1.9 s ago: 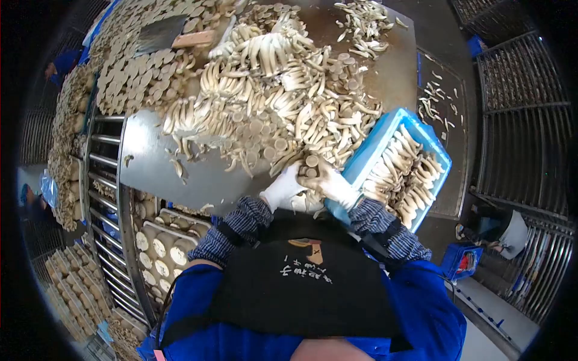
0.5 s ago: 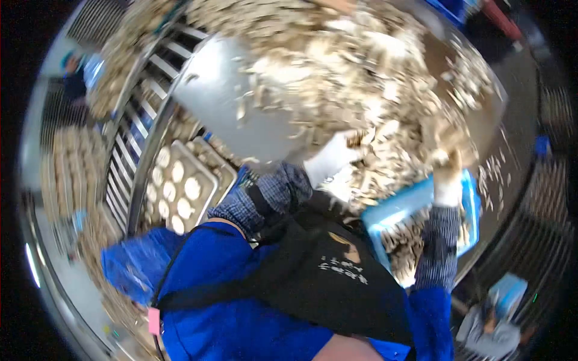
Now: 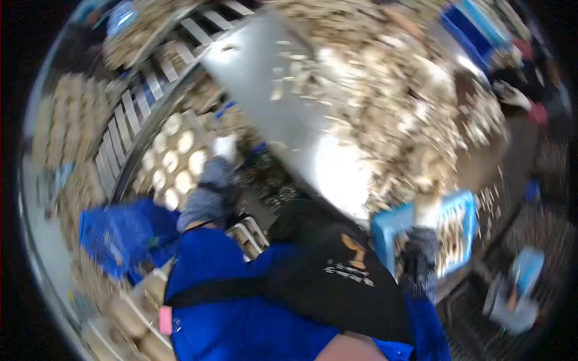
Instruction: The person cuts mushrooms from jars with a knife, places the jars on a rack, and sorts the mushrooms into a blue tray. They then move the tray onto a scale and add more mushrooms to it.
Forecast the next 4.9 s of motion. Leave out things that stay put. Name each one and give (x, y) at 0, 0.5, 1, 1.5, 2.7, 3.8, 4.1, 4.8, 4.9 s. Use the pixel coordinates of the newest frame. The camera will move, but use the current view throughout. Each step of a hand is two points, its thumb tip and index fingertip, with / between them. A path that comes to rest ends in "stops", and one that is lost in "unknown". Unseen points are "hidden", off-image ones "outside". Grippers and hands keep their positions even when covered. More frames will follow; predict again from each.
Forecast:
large mushroom cluster with brown caps: (374, 125) (374, 125) (374, 125) (374, 125) (374, 141) (419, 143) (423, 141) (425, 130) (419, 129)
bunch of long-stemmed mushrooms: (432, 167) (434, 170) (441, 176) (419, 168) hidden hidden hidden hidden hidden
left hand: (234, 143)/(235, 139) (408, 187)/(419, 160) (392, 177)/(393, 174) (403, 176)/(402, 173) (364, 183)/(359, 157) (414, 150)/(423, 141) (414, 164)/(420, 140) (423, 135)/(431, 136) (419, 133)/(427, 132)
right hand: (414, 191)/(433, 178) (422, 194)/(437, 179) (431, 189)/(437, 184) (425, 183)/(424, 175) (437, 288)/(442, 289) (431, 177)/(449, 168) (421, 172)/(445, 168) (431, 165)/(436, 159) (434, 166)/(440, 161)

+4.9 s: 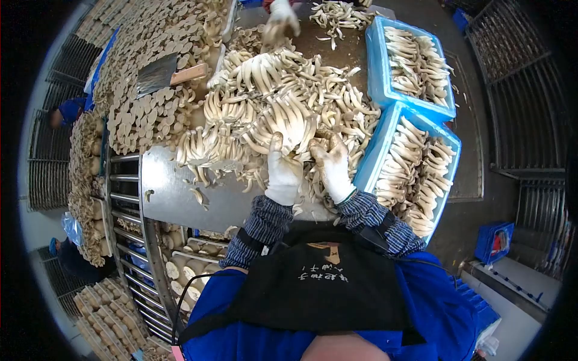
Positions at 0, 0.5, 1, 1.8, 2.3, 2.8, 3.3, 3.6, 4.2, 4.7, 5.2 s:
large mushroom cluster with brown caps: (284, 125) (279, 132) (275, 138) (258, 140) (265, 147) (251, 145) (278, 141) (257, 141) (260, 136) (267, 136) (274, 141)
handful of small plucked mushrooms: hidden hidden hidden (325, 157) (307, 155) (308, 154) (310, 146) (305, 153) (304, 134) (309, 134) (309, 135)
left hand: (278, 135)/(288, 122) (277, 147)/(286, 134) (275, 155)/(280, 136) (260, 170)/(257, 138) (273, 173)/(263, 144) (261, 168)/(257, 145) (283, 169)/(270, 148) (271, 162)/(254, 136) (244, 153)/(266, 131) (251, 156)/(267, 137) (254, 163)/(271, 135)
right hand: (311, 147)/(314, 134) (318, 149)/(326, 132) (301, 145)/(308, 127) (303, 172)/(300, 151) (295, 162)/(302, 135) (290, 158)/(299, 141) (290, 156)/(295, 134) (285, 166)/(288, 142) (293, 143)/(293, 134) (300, 153)/(301, 139) (296, 153)/(297, 135)

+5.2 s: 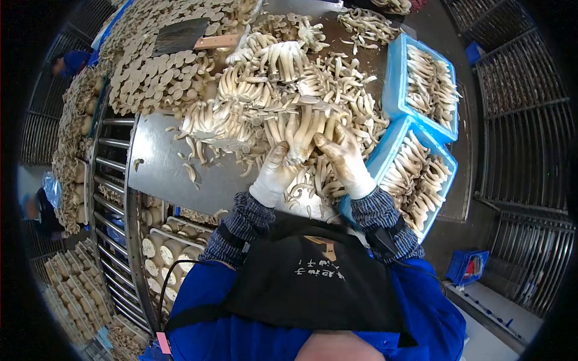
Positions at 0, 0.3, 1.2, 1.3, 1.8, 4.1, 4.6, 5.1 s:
large mushroom cluster with brown caps: (297, 127) (294, 127) (282, 130) (298, 137) (291, 131) (310, 131) (307, 129) (314, 138)
handful of small plucked mushrooms: (336, 128) (335, 136) (342, 141) (335, 144) (338, 140) (343, 133) (343, 129) (342, 134)
left hand: (276, 144)/(294, 121) (280, 135)/(290, 121) (297, 147)/(286, 123) (310, 154)/(298, 124) (299, 139)/(302, 121) (317, 141)/(314, 126) (320, 145)/(314, 118) (318, 143)/(325, 140)
right hand: (321, 142)/(322, 125) (318, 140)/(316, 126) (330, 148)/(322, 141) (324, 149)/(317, 142) (321, 147)/(318, 143) (326, 135)/(328, 121) (340, 130)/(334, 126) (332, 136)/(327, 133)

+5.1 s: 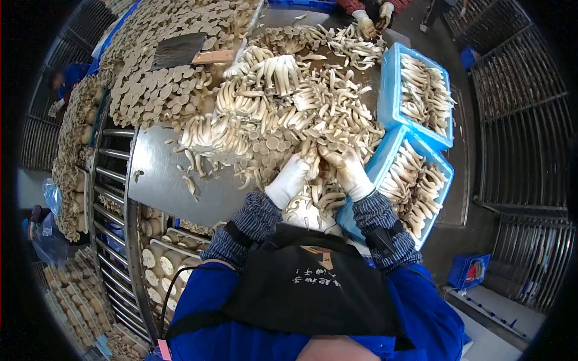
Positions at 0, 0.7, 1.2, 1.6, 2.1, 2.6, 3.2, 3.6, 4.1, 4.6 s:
blue plastic-lined tray of mushrooms: (420, 94) (420, 94) (420, 94) (420, 94) (420, 94) (420, 94) (420, 98) (418, 98) (410, 101) (424, 91)
large mushroom cluster with brown caps: (309, 151) (307, 149) (311, 152) (322, 154) (339, 141) hidden hidden hidden hidden hidden
handful of small plucked mushrooms: (336, 147) (370, 148) (366, 147) (375, 157) (391, 164) hidden hidden hidden hidden hidden
left hand: (313, 156)/(320, 152) (317, 156)/(314, 137) (326, 158)/(319, 139) (332, 160)/(329, 143) (342, 152)/(344, 146) (364, 130)/(371, 105) (418, 104)/(425, 102) (408, 95)/(412, 90) (389, 81)/(395, 88) (422, 66)/(429, 77)
right hand: (327, 149)/(322, 146) (358, 145)/(353, 144) (352, 148)/(354, 145) (371, 148)/(364, 153) (387, 165)/(388, 158) (429, 242)/(425, 244) (462, 183)/(461, 181) (457, 134)/(456, 133) (448, 118)/(438, 118) (459, 109)/(449, 108)

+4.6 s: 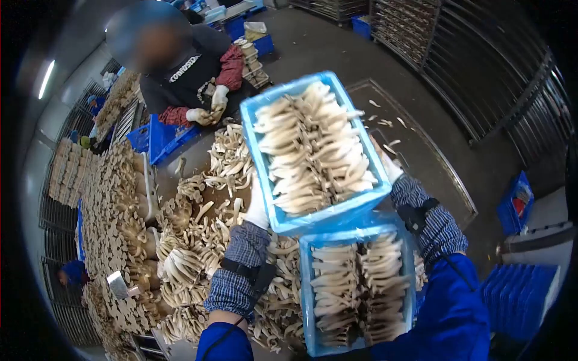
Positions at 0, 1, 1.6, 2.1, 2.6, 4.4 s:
blue plastic-lined tray of mushrooms: (314, 149) (474, 321) (439, 332) (437, 334) (434, 336) (441, 315)
left hand: (261, 162)/(279, 165) (463, 325)/(465, 324) (459, 312)/(456, 314) unknown
right hand: (360, 139)/(349, 147) (471, 349)/(465, 346) (445, 347)/(443, 343) unknown

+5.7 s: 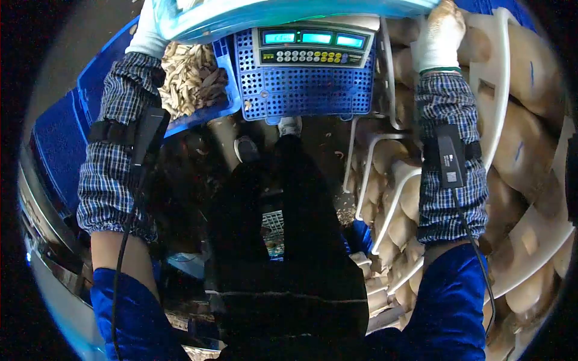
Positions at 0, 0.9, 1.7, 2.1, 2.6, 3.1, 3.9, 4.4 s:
blue plastic-lined tray of mushrooms: (289, 9) outside stops
left hand: outside (173, 104)/(194, 98) outside unknown
right hand: (449, 1)/outside (414, 104)/(413, 94) (394, 18)/(398, 12) unknown

